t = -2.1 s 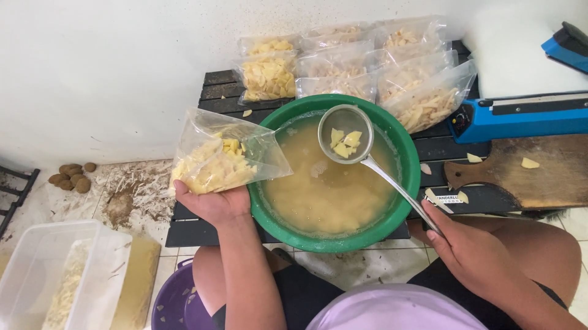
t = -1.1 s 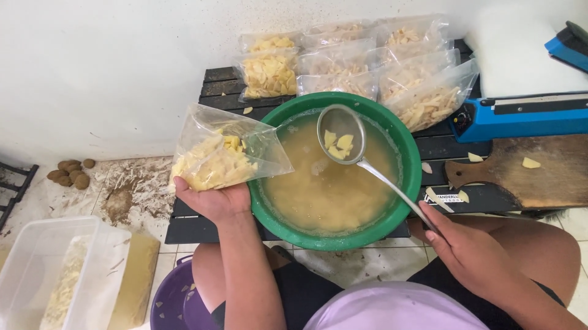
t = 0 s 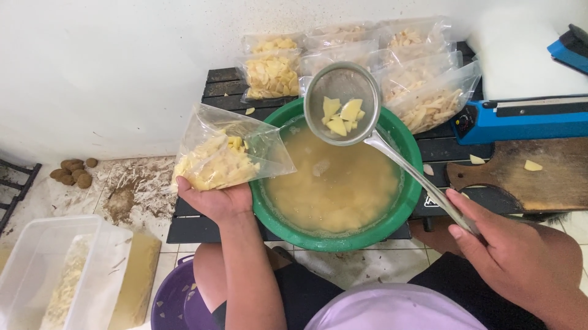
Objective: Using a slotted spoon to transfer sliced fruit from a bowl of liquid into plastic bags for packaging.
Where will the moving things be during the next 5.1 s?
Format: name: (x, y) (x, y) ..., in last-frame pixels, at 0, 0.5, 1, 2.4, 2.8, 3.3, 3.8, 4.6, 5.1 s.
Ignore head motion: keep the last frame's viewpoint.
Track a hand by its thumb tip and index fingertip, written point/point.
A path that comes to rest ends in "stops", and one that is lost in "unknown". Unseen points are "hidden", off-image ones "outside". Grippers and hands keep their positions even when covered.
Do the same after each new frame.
metal mesh strainer spoon: (373, 138) (284, 156) (277, 148) (379, 143) (361, 165) (351, 179) (369, 181) (381, 181) (370, 174)
scoop of yellow fruit slices: (342, 116) (252, 144) (253, 161) hidden hidden hidden hidden hidden hidden
scoop of yellow fruit slices: hidden hidden hidden hidden hidden hidden (329, 173) (353, 166) (344, 164)
right hand: (456, 232)/(454, 189) (414, 213)/(377, 189) (411, 199)/(367, 182) (447, 188)/(439, 158) (426, 204)/(425, 189) (420, 207)/(409, 192) (447, 218)/(433, 199) (461, 238)/(443, 208) (450, 239)/(429, 204)

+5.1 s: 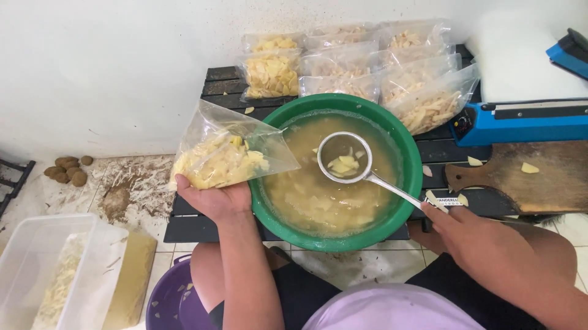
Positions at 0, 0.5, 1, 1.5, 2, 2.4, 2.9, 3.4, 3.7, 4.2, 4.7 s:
metal mesh strainer spoon: (369, 175) (367, 182) (369, 187) (374, 195) (371, 195) (361, 184) (361, 186) (368, 190) (364, 190) (371, 197) (365, 188)
scoop of yellow fruit slices: (344, 165) (342, 169) (342, 174) (347, 177) (335, 171) (335, 171) (339, 173) stops
right hand: (448, 240)/(428, 205) (438, 239)/(425, 210) (442, 239)/(427, 211) (460, 252)/(438, 219) (450, 245)/(432, 218) (439, 249)/(416, 212) (433, 247)/(416, 211) (445, 245)/(421, 210) (435, 245)/(417, 210) (450, 245)/(430, 215) (436, 246)/(421, 211)

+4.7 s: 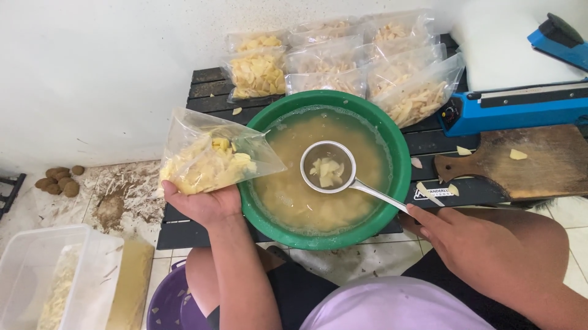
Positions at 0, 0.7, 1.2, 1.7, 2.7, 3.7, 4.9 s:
metal mesh strainer spoon: (355, 183) (350, 170) (351, 169) (352, 170) (355, 179) (349, 170) (351, 169)
scoop of yellow fruit slices: (327, 171) (321, 153) (322, 152) (322, 151) (328, 164) (327, 158) (328, 155)
right hand: (427, 237)/(411, 203) (413, 230)/(403, 203) (412, 229)/(404, 203) (412, 230)/(403, 203) (424, 241)/(411, 208) (411, 230)/(401, 205) (409, 228)/(402, 204)

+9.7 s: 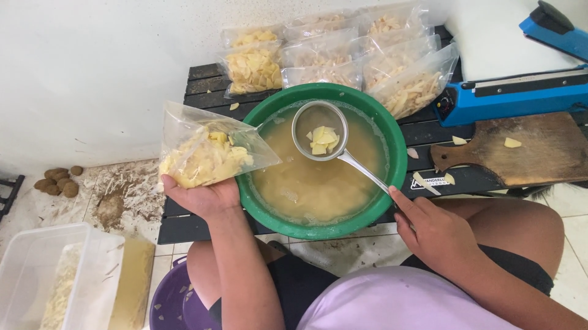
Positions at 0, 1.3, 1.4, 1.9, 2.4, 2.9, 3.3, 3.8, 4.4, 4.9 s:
metal mesh strainer spoon: (345, 154) (343, 158) (345, 164) (343, 161) (342, 159) (340, 159) (337, 157) (342, 166) (357, 162) (346, 160)
scoop of yellow fruit slices: (322, 140) (316, 143) (311, 144) (318, 150) (313, 141) (307, 145) (311, 144) (318, 154) (322, 156) (314, 153)
right hand: (401, 221)/(393, 189) (414, 224)/(395, 189) (421, 229)/(398, 192) (409, 223)/(394, 187) (414, 224)/(391, 190) (413, 223)/(390, 187) (411, 222)/(387, 186) (407, 219)/(390, 187) (423, 198)/(410, 175) (416, 206)/(406, 181)

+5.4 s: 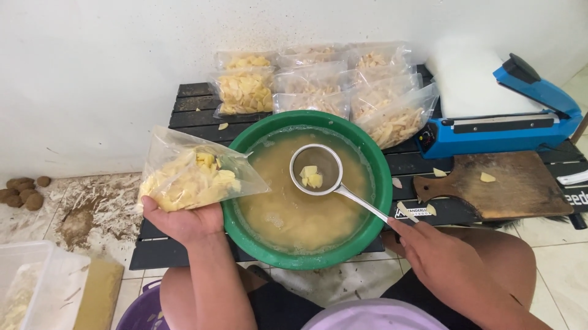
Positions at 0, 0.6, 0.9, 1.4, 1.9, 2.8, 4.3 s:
metal mesh strainer spoon: (340, 188) (339, 185) (337, 188) (332, 187) (333, 189) (331, 185) (327, 187)
scoop of yellow fruit slices: (311, 177) (306, 169) (307, 175) (299, 170) (304, 177) (302, 171) (297, 173)
right hand: (408, 250)/(390, 217) (401, 252)/(389, 222) (402, 250)/(388, 219) (399, 249)/(383, 218) (399, 248)/(383, 217) (395, 252)/(382, 218) (394, 251)/(377, 218)

